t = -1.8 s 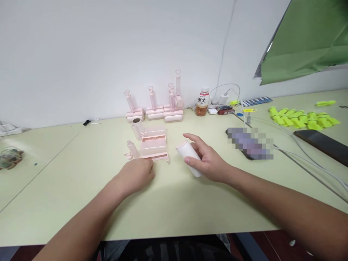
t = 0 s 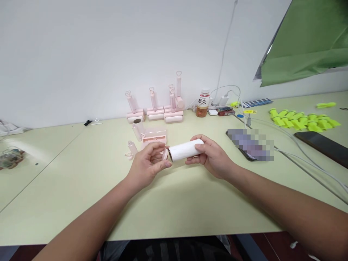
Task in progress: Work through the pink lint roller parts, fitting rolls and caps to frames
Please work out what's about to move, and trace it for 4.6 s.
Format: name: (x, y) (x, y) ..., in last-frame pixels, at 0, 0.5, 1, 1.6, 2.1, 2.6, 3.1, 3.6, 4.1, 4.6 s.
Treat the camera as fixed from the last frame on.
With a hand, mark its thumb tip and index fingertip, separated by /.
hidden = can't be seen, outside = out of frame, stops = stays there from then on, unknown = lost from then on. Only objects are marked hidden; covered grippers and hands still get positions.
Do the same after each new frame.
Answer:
white lint roll: (186, 150) (181, 160) (180, 162) (190, 158) (188, 156) (183, 159) (175, 171) (187, 178) stops
round pink end cap: (165, 154) (163, 154) (168, 152) (188, 155) (186, 158) (180, 170) (172, 187) (192, 197) (188, 196) hidden
pink roller frame: (153, 156) (153, 156) (153, 156) (159, 156) (158, 168) (160, 172) (164, 170) (175, 182) (172, 182) (178, 169)
left hand: (173, 162)/(165, 148) (171, 164)/(162, 149) (172, 168)/(159, 141) (157, 158)/(157, 155) (154, 169)/(150, 175) (165, 152)/(166, 155) (164, 148)/(169, 152) (177, 160)/(179, 155) (174, 155)/(175, 151) (179, 167)/(187, 158)
right hand: (193, 145)/(193, 143) (186, 163)/(180, 163) (185, 169)/(179, 168) (189, 160)/(181, 156) (186, 165)/(179, 150) (180, 177)/(178, 148) (176, 195)/(167, 161) (189, 207)/(176, 159) (188, 207)/(175, 148) (187, 149)/(172, 169)

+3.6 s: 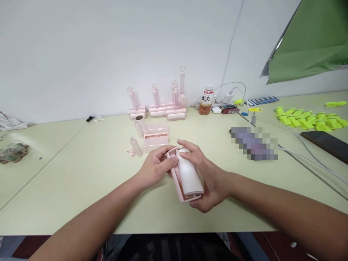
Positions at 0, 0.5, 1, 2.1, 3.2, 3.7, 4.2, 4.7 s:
white lint roll: (189, 175) (185, 174) (188, 174) (193, 168) (181, 168) (189, 147) (189, 144) (189, 144)
pink roller frame: (177, 179) (174, 179) (180, 166) hidden (169, 167) (188, 157) (189, 151) (189, 151)
left hand: (179, 157)/(181, 152) (176, 152)/(177, 148) (181, 164)/(189, 156) (178, 175)/(194, 158) (187, 180)/(176, 166) (136, 138)/(125, 135) (141, 150)/(134, 153) (137, 153)/(133, 154)
right hand: (191, 204)/(178, 156) (189, 204)/(178, 145) (189, 147)/(173, 166) (183, 173)/(182, 179) (180, 173)/(180, 171) (192, 151)/(186, 146) (196, 146)/(191, 139) (198, 140)/(195, 132)

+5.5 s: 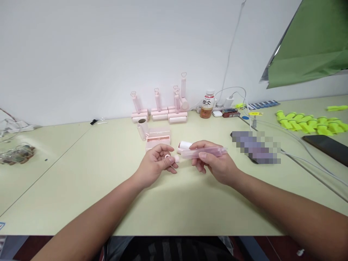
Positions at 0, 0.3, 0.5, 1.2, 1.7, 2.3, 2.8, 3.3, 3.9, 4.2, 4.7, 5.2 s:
white lint roll: (188, 145) (188, 145) (188, 145) (188, 145) (188, 145) (186, 155) (176, 158) (168, 145) (169, 146) (169, 147) (168, 147) (170, 149)
pink roller frame: (181, 151) (181, 151) (181, 151) (181, 151) (181, 151) (186, 163) (183, 165) (175, 155) (176, 156) (175, 156) (174, 155) (177, 157)
translucent pink handle tube: (203, 153) (201, 158) (201, 159) (202, 162) (206, 150) (203, 157) (198, 165) (196, 163) (189, 165) (189, 164) (194, 171) (194, 172)
pink heart-shaped handle loop: (171, 158) (173, 162) (174, 164) (177, 168) (183, 160) hidden hidden hidden hidden hidden hidden hidden
left hand: (179, 158)/(174, 152) (179, 162)/(176, 158) (180, 164)/(177, 173) (181, 170)/(174, 179) (185, 165)/(185, 168) (173, 159)/(173, 156) (180, 167)/(177, 159) (173, 153)/(173, 149) (174, 154)/(173, 151) (173, 153)/(172, 150) (173, 153)/(172, 148) (176, 155)/(172, 148)
right hand: (195, 154)/(189, 152) (198, 159)/(188, 156) (198, 159)/(187, 158) (194, 160)/(186, 162) (195, 149)/(189, 155) (202, 163)/(198, 163) (193, 163)/(195, 166) (189, 170)/(199, 168) (188, 169)/(194, 172) (187, 168)/(191, 171) (186, 163)/(190, 178) (186, 162)/(190, 177)

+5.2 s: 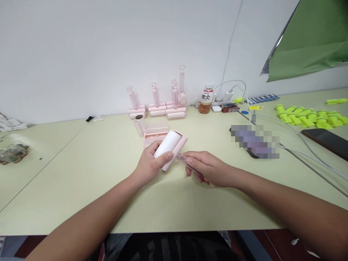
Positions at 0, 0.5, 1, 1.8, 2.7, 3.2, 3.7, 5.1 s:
white lint roll: (168, 145) (170, 143) (167, 150) (168, 148) (192, 123) (157, 111) hidden hidden
pink roller frame: (175, 154) (178, 150) (177, 156) (176, 155) (194, 130) (156, 105) (157, 113) (157, 113)
translucent pink handle tube: (193, 168) (196, 167) (193, 164) (193, 169) (197, 142) (154, 92) (154, 101) (154, 101)
pink heart-shaped handle loop: hidden (213, 182) (215, 183) (210, 186) (205, 149) (152, 76) hidden hidden
translucent pink roller cover: (148, 143) (148, 143) (156, 145) (167, 147) (191, 121) (157, 111) (157, 117) (157, 117)
white lint roll: (140, 124) (140, 124) (140, 124) (140, 124) (140, 124) (140, 124) (140, 124) (183, 111)
left hand: (174, 152)/(171, 145) (170, 149)/(168, 138) (156, 151)/(154, 140) (169, 158)/(170, 157) (195, 143)/(201, 139) (156, 87)/(153, 85) (156, 100)/(152, 96) (171, 112)/(165, 109)
right hand: (185, 158)/(188, 173) (185, 153)/(189, 169) (185, 166)/(183, 167) (182, 165)/(186, 169) (200, 133)/(186, 147) (194, 142)/(185, 146) (188, 148)/(182, 151) (190, 144)/(182, 144)

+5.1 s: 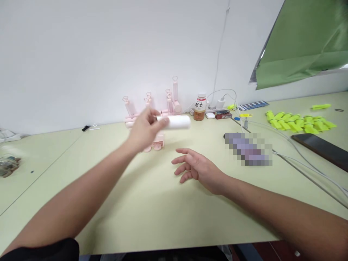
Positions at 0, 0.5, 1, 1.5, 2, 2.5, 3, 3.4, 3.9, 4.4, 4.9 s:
white lint roll: (175, 122) (190, 152) (189, 154) (185, 161) (181, 172) (183, 175) (182, 174) (186, 175) (186, 170) (188, 169) (182, 160)
round pink end cap: (158, 146) (159, 152) (161, 158) (164, 156) (161, 154) (169, 162) (170, 161) (175, 160) (178, 154) hidden hidden
round pink end cap: (147, 149) hidden hidden hidden hidden hidden hidden hidden (154, 158) (161, 159) (162, 158)
left hand: (164, 122)/(159, 119) (171, 161)/(163, 148) (169, 170)/(165, 161) (164, 156)/(168, 151) (162, 153)/(159, 157) (170, 165)/(172, 158) (167, 169)/(167, 147) (162, 167)/(167, 153) (156, 160)/(156, 161) (164, 156)/(159, 160) (160, 157)/(159, 164)
right hand: (184, 153)/(177, 153) (189, 144)/(187, 149) (186, 146)/(185, 151) (181, 155)/(182, 159) (176, 172)/(180, 171) (176, 177)/(178, 174) (176, 175)/(178, 173) (178, 170)/(180, 171) (179, 163)/(178, 150) (182, 154)/(185, 154) (187, 145)/(193, 153)

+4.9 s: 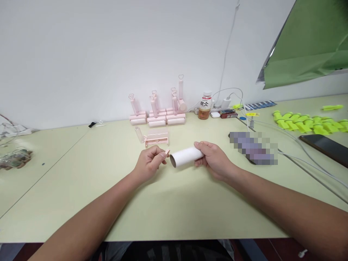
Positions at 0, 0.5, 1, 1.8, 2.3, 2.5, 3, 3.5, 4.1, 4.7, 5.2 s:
white lint roll: (186, 156) (184, 151) (184, 151) (186, 149) (186, 151) (186, 151) (186, 155) (183, 158) (182, 160) (186, 163) (189, 166)
round pink end cap: (167, 154) (166, 151) (168, 150) (171, 149) (170, 151) (169, 151) (170, 159) (170, 165) (169, 168) hidden hidden
pink roller frame: (157, 141) (157, 141) (157, 141) (157, 141) (158, 141) (158, 141) (158, 147) (160, 152) (168, 148) (175, 153) (181, 155)
left hand: (165, 153)/(164, 160) (165, 153)/(165, 155) (164, 154)/(165, 147) (148, 151)/(154, 142) (145, 148)/(150, 139) (145, 153)/(151, 142) (149, 151)/(153, 152) (154, 160)/(155, 157) (170, 149)/(171, 156) (176, 152)/(179, 156) (182, 164)/(181, 153)
right hand: (192, 142)/(198, 150) (191, 143)/(195, 152) (191, 143)/(193, 152) (195, 141)/(195, 147) (194, 142)/(196, 148) (194, 142)/(196, 148) (192, 142)/(198, 149) (189, 146)/(194, 151) (188, 147)/(193, 151) (192, 142)/(190, 147) (195, 143)/(176, 161)

